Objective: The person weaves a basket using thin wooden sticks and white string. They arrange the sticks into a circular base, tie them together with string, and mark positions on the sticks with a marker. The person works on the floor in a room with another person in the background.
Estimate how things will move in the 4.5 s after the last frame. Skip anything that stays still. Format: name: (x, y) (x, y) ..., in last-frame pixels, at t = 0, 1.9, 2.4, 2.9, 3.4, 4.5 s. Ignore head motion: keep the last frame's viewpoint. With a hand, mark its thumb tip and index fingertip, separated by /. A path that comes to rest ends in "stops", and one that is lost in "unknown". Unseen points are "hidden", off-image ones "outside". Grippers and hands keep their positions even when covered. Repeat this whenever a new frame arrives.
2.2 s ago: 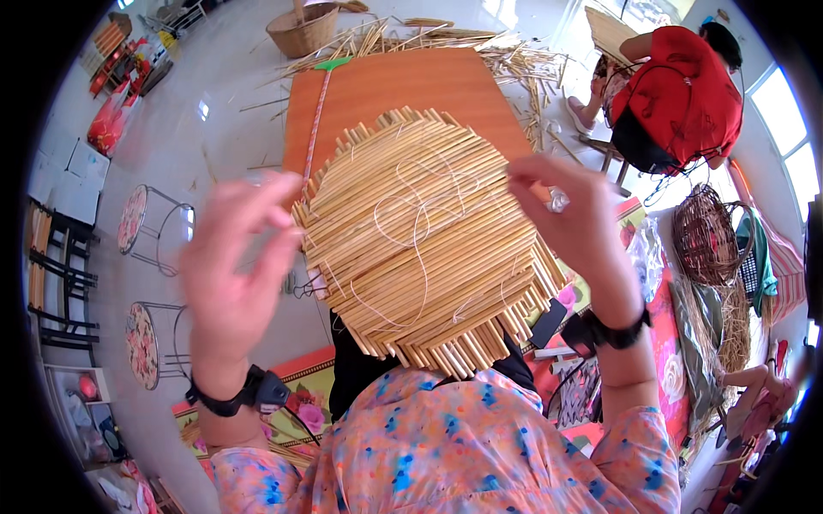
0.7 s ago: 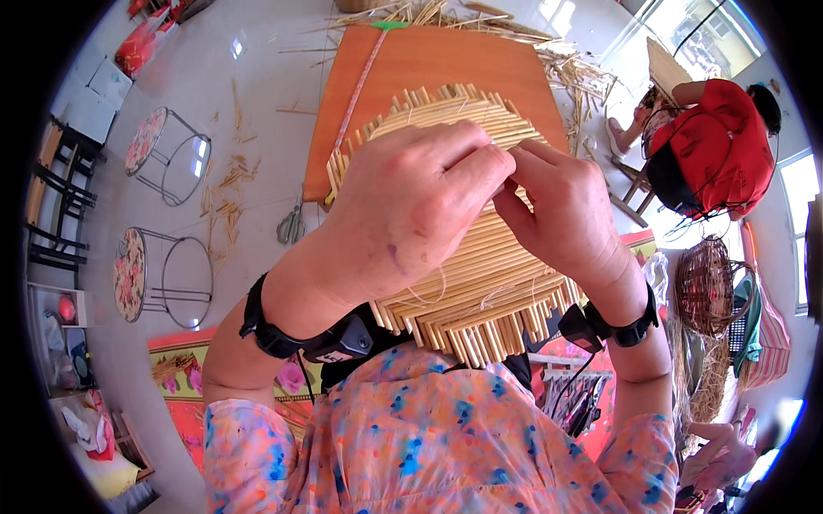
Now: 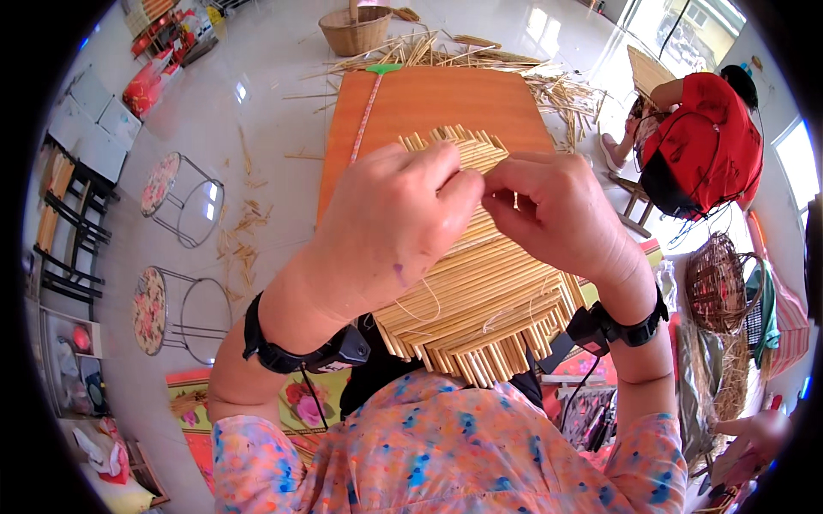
round woven stick mat: (463, 257) (442, 256) (454, 257) (458, 270) (442, 271) (512, 184)
needle with white string: (424, 306) hidden (377, 335) (379, 321) (353, 296) (424, 156)
left hand: (439, 196)/(455, 183) (185, 311)/(188, 301) (368, 343)/(368, 346) (378, 329)/(381, 328) (355, 300)/(361, 303) (421, 177)/(434, 178)
right hand: (502, 200)/(493, 189) (479, 314)/(469, 290) (472, 345)/(462, 313) (460, 328)/(452, 287) (439, 363)/(451, 268) (655, 225)/(538, 173)

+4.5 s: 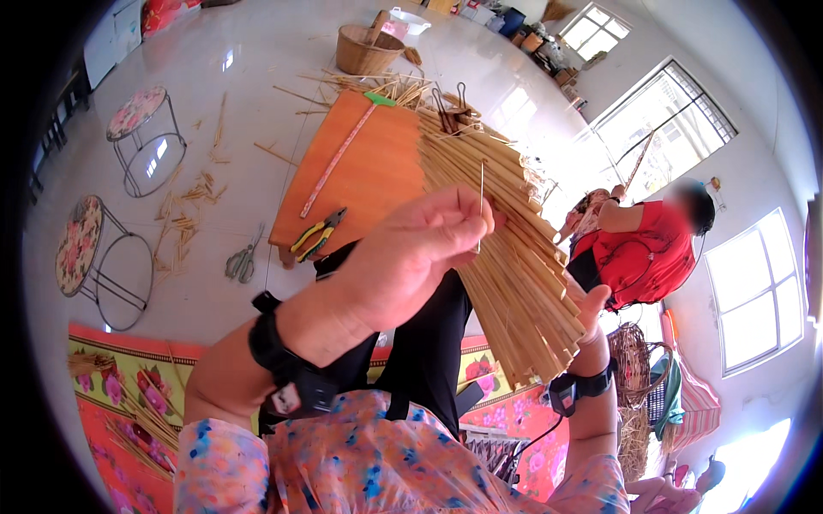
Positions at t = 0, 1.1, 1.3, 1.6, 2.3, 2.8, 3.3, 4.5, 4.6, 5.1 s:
round woven stick mat: (504, 244) (453, 227) (454, 215) (456, 225) (447, 277) (446, 277) (431, 269) (424, 252) (420, 256) (432, 274)
needle with white string: (482, 206) hidden hidden hidden (380, 296) (379, 305) (375, 285) hidden hidden (347, 284)
left hand: (475, 220)/(483, 224) (389, 284)/(394, 244) (422, 301)/(414, 244) (413, 284)/(427, 269) (440, 325)/(444, 323) (443, 341)/(442, 331) (410, 333)/(411, 330) (353, 288)/(356, 285) (345, 284)/(351, 280) (403, 331)/(400, 321)
right hand: (605, 292)/(515, 241) (426, 311)/(437, 244) (427, 315)/(440, 236) (457, 328)/(461, 248) (468, 350)/(452, 309) (487, 356)/(449, 330) (479, 329)/(443, 269) (407, 335)/(426, 283) (409, 340)/(426, 285) (465, 359)/(443, 297)

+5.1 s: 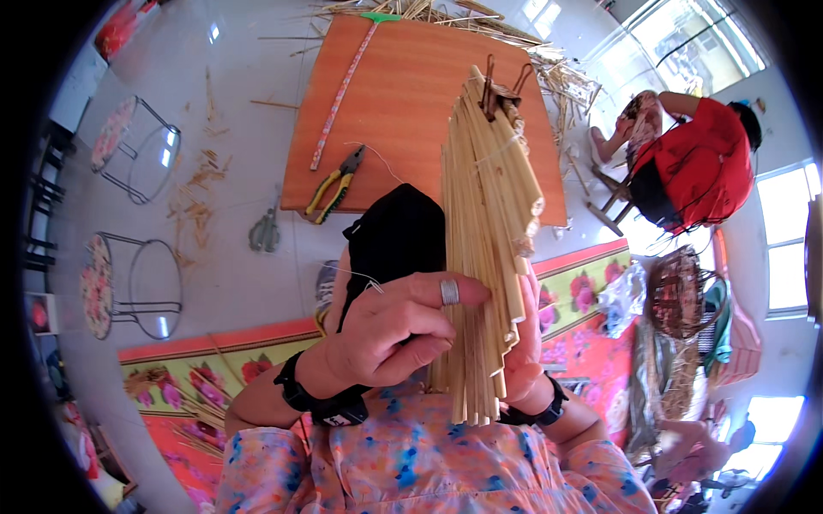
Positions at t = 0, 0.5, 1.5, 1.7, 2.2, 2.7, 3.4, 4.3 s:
round woven stick mat: (486, 244) (506, 244) (493, 264) (509, 252) (540, 76) (503, 82) (531, 160) (541, 225)
needle with white string: (366, 280) (358, 260) (339, 310) (328, 322) hidden hidden (430, 265) (459, 260)
left hand: (452, 334)/(446, 325) (446, 309)/(439, 300) (361, 302)/(362, 306) (343, 313)/(345, 314) (198, 348)/(207, 347) (432, 299)/(422, 301) (563, 267)/(564, 267) (531, 289)/(537, 286)
right hand: (533, 365)/(503, 267) (504, 336)/(516, 267) (537, 258)/(526, 250) (562, 253)/(559, 246) (656, 150)/(668, 131) (608, 165)/(613, 157) (569, 262)/(575, 251) (540, 323)/(547, 328)

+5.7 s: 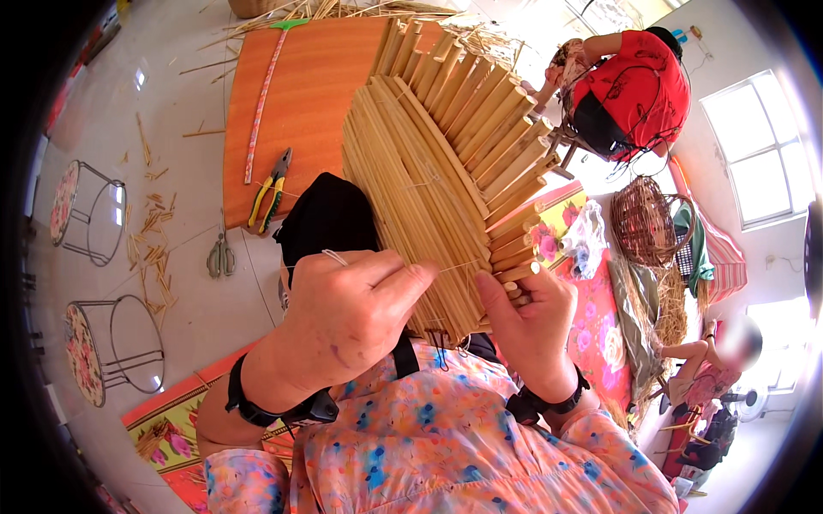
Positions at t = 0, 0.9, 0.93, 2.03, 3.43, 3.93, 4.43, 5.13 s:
needle with white string: (334, 257) (336, 261) (336, 261) (343, 262) (347, 255) (350, 254) (350, 251) (355, 244)
left hand: (410, 283)/(426, 270) (406, 289)/(431, 271) (406, 290)/(431, 272) (410, 307)/(415, 290) (409, 303)/(412, 296) (412, 298)/(425, 283) (413, 298)/(416, 292) (416, 287)/(438, 270)

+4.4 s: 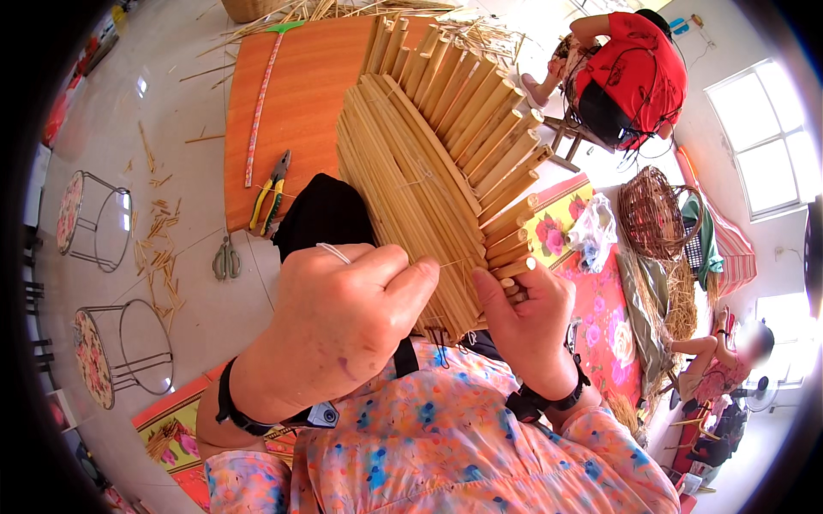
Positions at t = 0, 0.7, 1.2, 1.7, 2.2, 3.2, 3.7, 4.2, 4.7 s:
needle with white string: (334, 252) (339, 244) (344, 246) (350, 245) (338, 267) (346, 266) (355, 257) (394, 272) (417, 269)
left hand: (400, 298)/(401, 292) (403, 287)/(423, 269) (409, 286)/(429, 268) (415, 284)/(434, 269) (406, 299)/(406, 295) (419, 299)/(426, 291) (435, 273)/(434, 270) (354, 276)/(357, 239) (373, 269)/(378, 239)
right hand: (479, 272)/(490, 277) (477, 273)/(487, 278) (478, 274)/(489, 280) (477, 275)/(487, 280) (475, 274)/(490, 282) (477, 274)/(486, 274) (473, 268)/(488, 273) (489, 268)/(502, 271) (495, 264)/(510, 261)

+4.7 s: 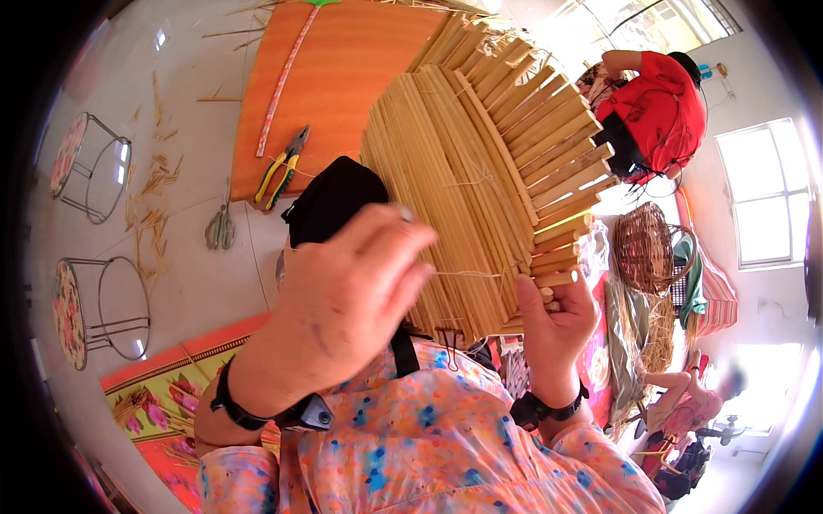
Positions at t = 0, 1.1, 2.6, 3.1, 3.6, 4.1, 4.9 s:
round woven stick mat: (478, 177) (459, 189) (393, 172) (404, 172) (411, 176) (362, 182) (348, 173)
needle with white string: (457, 274) hidden (382, 257) (402, 243) hidden hidden hidden
left hand: (408, 267)/(421, 237) (407, 282)/(415, 269) (365, 308)/(350, 251) (377, 317)/(355, 282) (433, 257)/(379, 212) (318, 238)/(286, 220) (298, 251)/(261, 233)
right hand: (519, 278)/(532, 277) (483, 366)/(474, 266) (446, 396)/(438, 277) (420, 374)/(438, 261) (394, 369)/(413, 263) (360, 378)/(353, 286) (319, 308)/(324, 287)

